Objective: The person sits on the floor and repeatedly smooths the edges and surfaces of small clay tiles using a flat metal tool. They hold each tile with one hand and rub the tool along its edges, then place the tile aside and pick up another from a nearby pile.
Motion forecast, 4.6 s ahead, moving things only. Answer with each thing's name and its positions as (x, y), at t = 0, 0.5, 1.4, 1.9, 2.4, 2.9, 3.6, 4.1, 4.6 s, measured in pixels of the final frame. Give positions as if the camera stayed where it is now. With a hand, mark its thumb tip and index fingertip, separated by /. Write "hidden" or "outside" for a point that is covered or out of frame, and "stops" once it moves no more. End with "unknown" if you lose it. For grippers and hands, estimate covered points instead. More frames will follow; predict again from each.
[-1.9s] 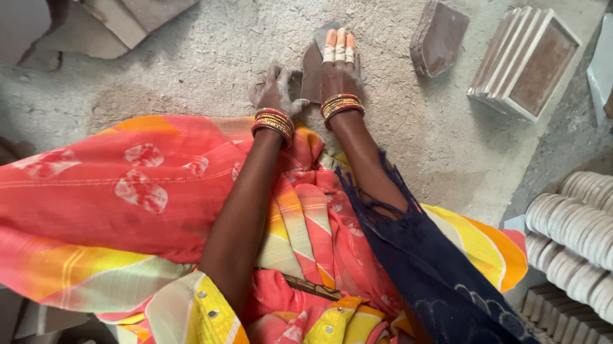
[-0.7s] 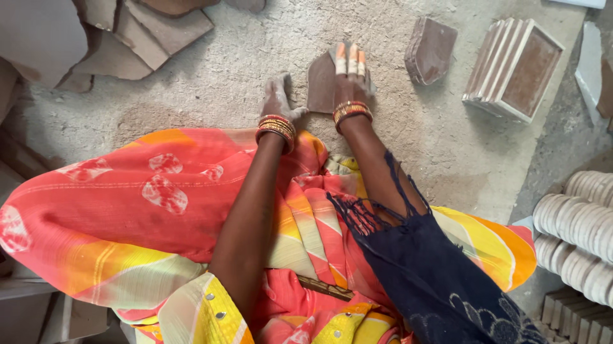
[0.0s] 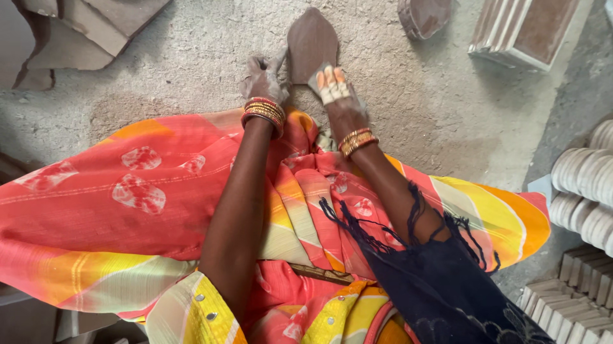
flat grey metal smoothing tool: (335, 94) (327, 32) (337, 71) (323, 40) (331, 93) (326, 29) (312, 87) (315, 36) (341, 36)
left hand: (291, 84)/(288, 39) (295, 85)/(282, 34) (295, 81)/(287, 44) (295, 81)/(283, 43) (296, 76)/(286, 45) (297, 77)/(286, 47) (281, 64)/(273, 48) (297, 76)/(276, 55) (298, 78)/(276, 58)
right hand: (336, 94)/(319, 65) (320, 42)/(311, 14) (340, 73)/(317, 41) (320, 40)/outside (328, 99)/(310, 68) (333, 26)/outside (302, 96)/(281, 64) (319, 53)/(288, 9) (326, 51)/(333, 0)

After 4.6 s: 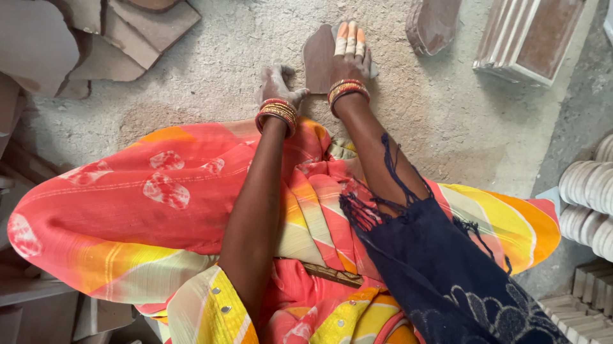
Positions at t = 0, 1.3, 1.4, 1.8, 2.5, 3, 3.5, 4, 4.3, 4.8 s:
pointed brown clay tile: (326, 60) (326, 60) (326, 60) (326, 60) (326, 60) (326, 60) (326, 60) (326, 60) (326, 60) (340, 75)
flat grey metal smoothing tool: (353, 52) (350, 37) (351, 37) (350, 88) (351, 65) (330, 44) (326, 95) (380, 102) (436, 126) (465, 143)
left hand: (312, 90)/(291, 72) (308, 91)/(289, 72) (308, 91)/(289, 73) (307, 91)/(287, 74) (307, 92)/(292, 71) (311, 91)/(294, 72) (292, 77)/(287, 64) (279, 87)/(277, 76) (299, 86)/(283, 49) (308, 129)/(327, 101)
right hand: (339, 66)/(346, 20) (341, 48)/(338, 20) (342, 49)/(340, 20) (343, 94)/(335, 55) (350, 69)/(340, 29) (320, 57)/(316, 38) (315, 91)/(290, 62) (378, 109)/(377, 90) (426, 155)/(440, 120) (452, 168)/(464, 138)

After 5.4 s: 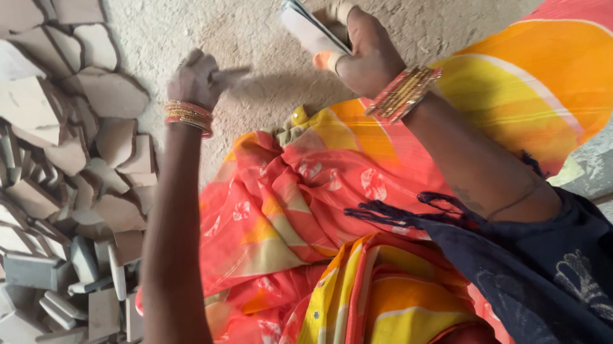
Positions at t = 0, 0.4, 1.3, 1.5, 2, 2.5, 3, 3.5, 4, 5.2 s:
pointed brown clay tile: (222, 75) (265, 90) (236, 53) outside outside outside outside outside stops
flat grey metal smoothing tool: (314, 32) (289, 48) (356, 7) outside outside outside outside outside outside (345, 10)
left hand: (232, 83)/(218, 78) (286, 85)/(274, 85) (224, 59)/(229, 61) outside outside outside outside (206, 23)/(180, 25) (144, 104)/(97, 93) (278, 62)/(249, 41)
right hand: (312, 60)/(306, 20) (318, 63)/(279, 32) (343, 10)/outside outside outside outside outside outside outside (338, 22)/outside

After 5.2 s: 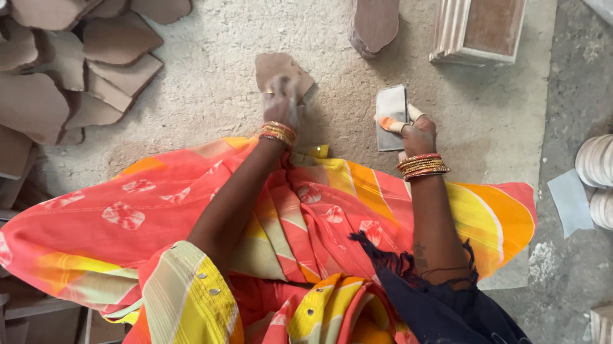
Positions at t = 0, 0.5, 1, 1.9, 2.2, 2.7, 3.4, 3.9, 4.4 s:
flat grey metal smoothing tool: (392, 118) (382, 115) (352, 107) (322, 105) (311, 110) (303, 88) (314, 93) (301, 94) (317, 114)
pointed dark brown clay tile: (284, 76) (301, 89) (286, 83) stops
left hand: (301, 107)/(295, 78) (320, 120)/(312, 65) (287, 96)/(261, 69) (280, 128)/(258, 67) (288, 123)/(254, 65) (294, 126)/(254, 65) (298, 121)/(261, 64) (299, 116)/(253, 58) (291, 125)/(249, 68)
right hand: (385, 121)/(389, 103) (379, 120)/(382, 98) (349, 118)/(352, 99) (329, 121)/(326, 101) (317, 110)/(295, 85) (302, 89)/(286, 64) (303, 97)/(307, 95) (293, 107)/(293, 104) (317, 126)/(301, 103)

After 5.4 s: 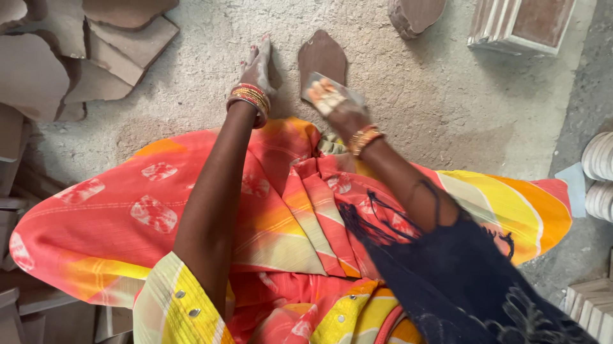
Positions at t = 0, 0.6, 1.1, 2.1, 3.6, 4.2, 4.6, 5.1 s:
flat grey metal smoothing tool: (331, 97) (343, 103) (344, 92) (329, 48) (347, 96) (338, 98) stops
left hand: (276, 91)/(267, 26) (297, 98)/(269, 38) (305, 103)/(273, 40) (309, 103)/(273, 39) (293, 42)/(293, 39) (294, 45)/(284, 56) (296, 36)/(279, 48) (294, 45)/(284, 52)
right hand: (334, 97)/(305, 82) (339, 112)/(323, 97) (346, 94)/(326, 66) (312, 69)/(311, 66) (338, 104)/(332, 71) (326, 105)/(326, 72) (325, 108)/(326, 79) (321, 107)/(325, 77)

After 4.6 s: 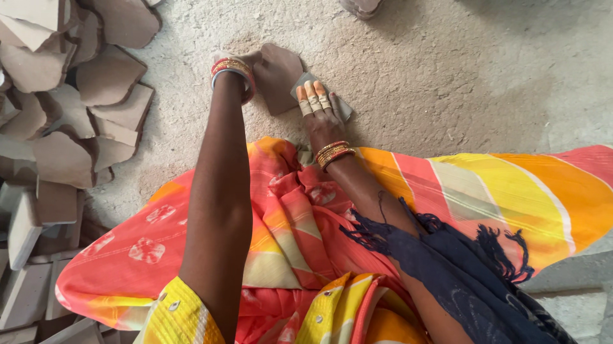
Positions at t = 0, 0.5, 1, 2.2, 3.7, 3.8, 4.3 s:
flat grey metal smoothing tool: (320, 98) (320, 98) (319, 99) (310, 104) (313, 108) (316, 90) (311, 106)
left hand: (260, 51)/(247, 68) (261, 60)/(253, 70) (264, 61)/(258, 69) (251, 46)/(259, 64) (300, 105)/(269, 60) (300, 104)/(271, 58) (296, 119)/(267, 66)
right hand: (311, 111)/(302, 82) (306, 111)/(300, 81) (307, 114)/(300, 85) (302, 125)/(292, 103) (304, 117)/(288, 94) (309, 102)/(306, 97) (297, 112)/(282, 93)

